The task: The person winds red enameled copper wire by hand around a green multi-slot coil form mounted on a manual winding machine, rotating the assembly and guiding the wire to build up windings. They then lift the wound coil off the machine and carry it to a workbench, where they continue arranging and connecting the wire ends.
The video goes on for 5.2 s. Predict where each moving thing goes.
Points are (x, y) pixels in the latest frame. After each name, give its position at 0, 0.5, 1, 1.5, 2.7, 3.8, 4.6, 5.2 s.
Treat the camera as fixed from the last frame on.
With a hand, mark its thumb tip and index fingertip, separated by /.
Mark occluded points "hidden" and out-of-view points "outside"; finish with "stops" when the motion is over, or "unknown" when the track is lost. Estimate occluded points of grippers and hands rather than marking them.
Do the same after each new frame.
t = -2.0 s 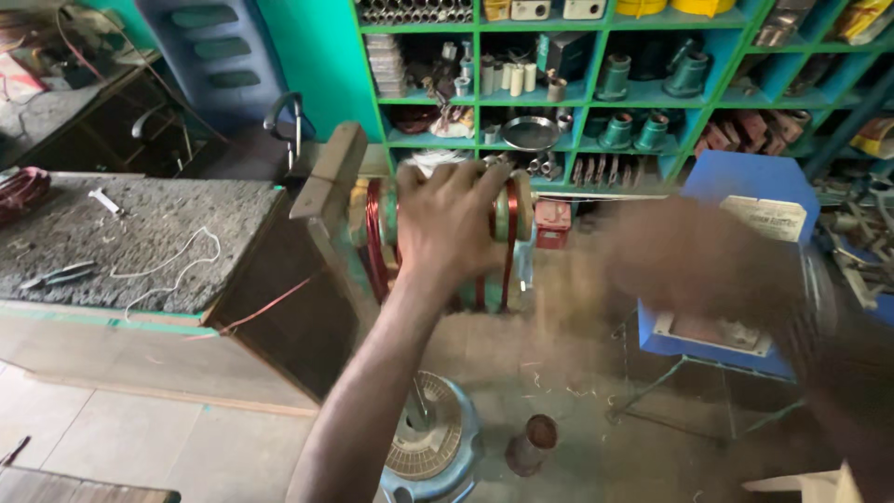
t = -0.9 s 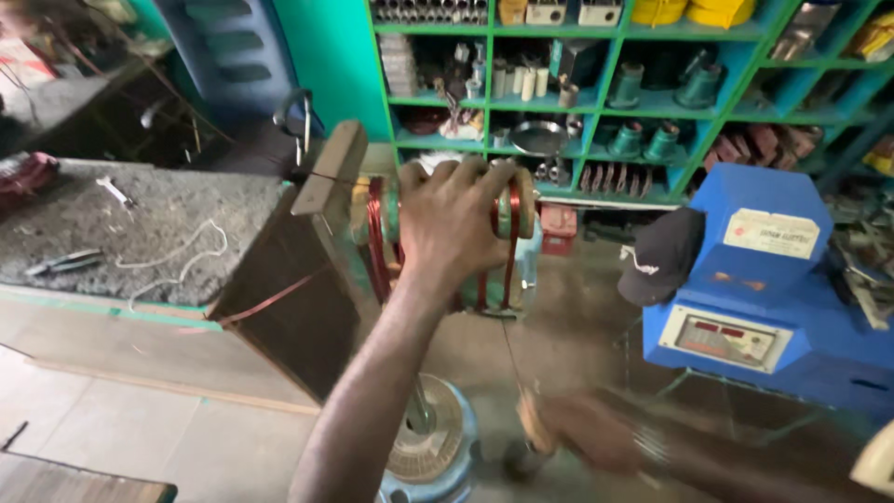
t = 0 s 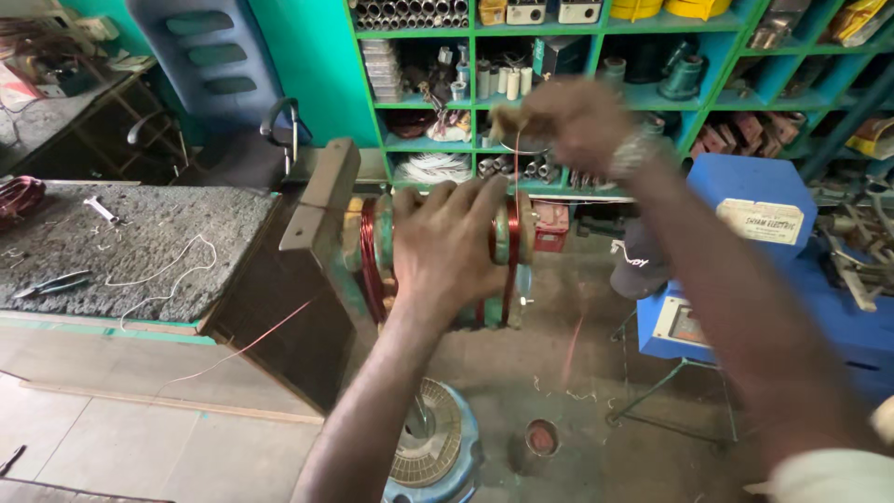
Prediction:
red enameled copper wire strand: (517, 165) (530, 406) (504, 362) (497, 340) hidden (553, 319) (539, 340) (526, 360)
small tan rag: (514, 123) (563, 318) (524, 434) (493, 372) hidden hidden (497, 329) (558, 415)
left hand: (516, 253)/(502, 180) (501, 239)/(502, 170) (494, 228)/(494, 166) (513, 244)/(501, 182) (535, 270)/(522, 199) (532, 263)/(535, 198) (499, 253)/(506, 191) (510, 240)/(522, 181)
right hand: (552, 178)/(530, 156) (624, 313)/(609, 287) (567, 445)/(548, 423) (518, 382)/(510, 364) (521, 208)/(500, 187) (509, 256)/(499, 220) (489, 330)/(475, 326) (589, 439)/(573, 415)

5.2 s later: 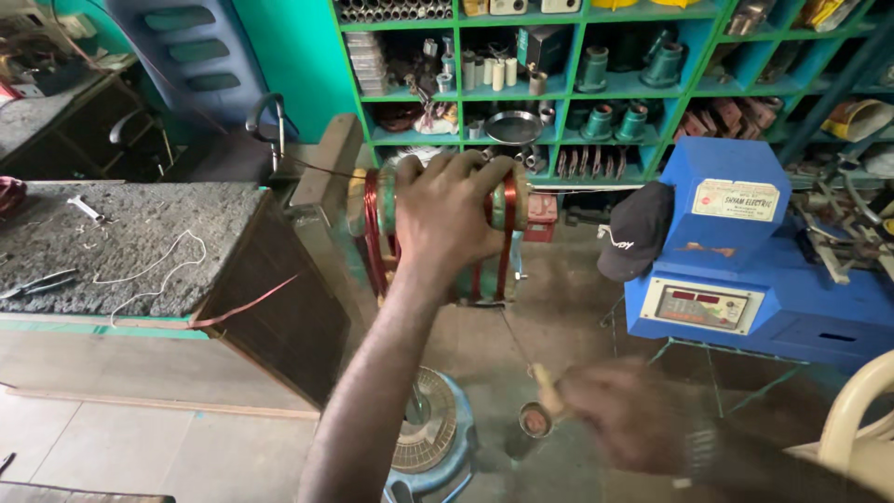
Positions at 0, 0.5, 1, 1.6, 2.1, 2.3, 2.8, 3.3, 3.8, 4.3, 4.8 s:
green coil form with red windings on a slotted metal bar: (440, 235) (432, 250) (419, 245) (417, 242) (400, 244) (389, 245) (346, 309) (308, 353) (162, 277) (129, 237) (127, 230)
red enameled copper wire strand: (517, 340) (545, 267) (569, 204) (527, 275) (550, 255) (541, 224) (450, 251) (392, 268) (208, 165) (145, 157) (135, 156)
small tan rag: (549, 391) (599, 279) (643, 179) (575, 282) (541, 367) (523, 419) hidden hidden hidden hidden hidden
left hand: (498, 222)/(508, 163) (517, 250)/(508, 184) (505, 252)/(483, 181) (464, 245)/(474, 178) (478, 247)/(464, 170) (462, 248)/(444, 174) (338, 285)/(292, 210) (139, 312)/(102, 274) outside (22, 201)/(15, 186) (36, 197)/(35, 187)
right hand: (579, 412)/(563, 390) (507, 196)/(496, 189) (649, 165)/(647, 151) (570, 267)/(563, 260) (523, 359)/(515, 356) (503, 421)/(499, 415) (402, 441)/(403, 378) (409, 414)/(398, 358) (396, 362)/(379, 314) (376, 327)/(356, 282) (354, 295)/(339, 257)

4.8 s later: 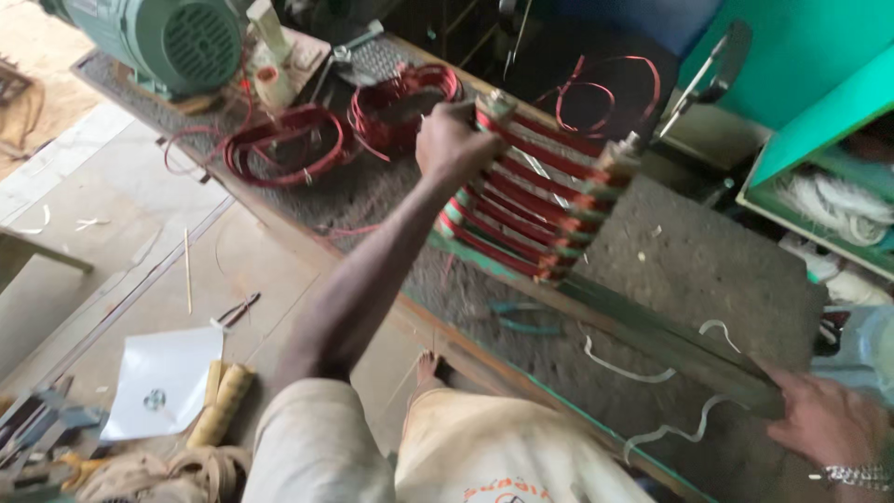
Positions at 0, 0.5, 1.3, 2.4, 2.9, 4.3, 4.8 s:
green coil form with red windings on a slotted metal bar: (531, 193) (540, 224) (510, 208) (491, 215) (517, 238) (505, 219) (505, 219)
red enameled copper wire strand: (608, 98) (619, 139) (581, 130) (604, 169) (573, 208) (563, 153) (558, 159)
left hand: (502, 138)/(492, 109) (487, 190)/(466, 136) (478, 241)/(455, 151) (482, 221)/(472, 197) (520, 202)/(521, 207) (553, 154)/(552, 159) (547, 160)/(549, 160)
right hand: (772, 429)/(761, 356) (767, 402)/(772, 340) (650, 288)/(657, 259) (516, 209)/(503, 163) (627, 198)/(639, 185) (564, 161)/(568, 151) (573, 167)/(581, 144)

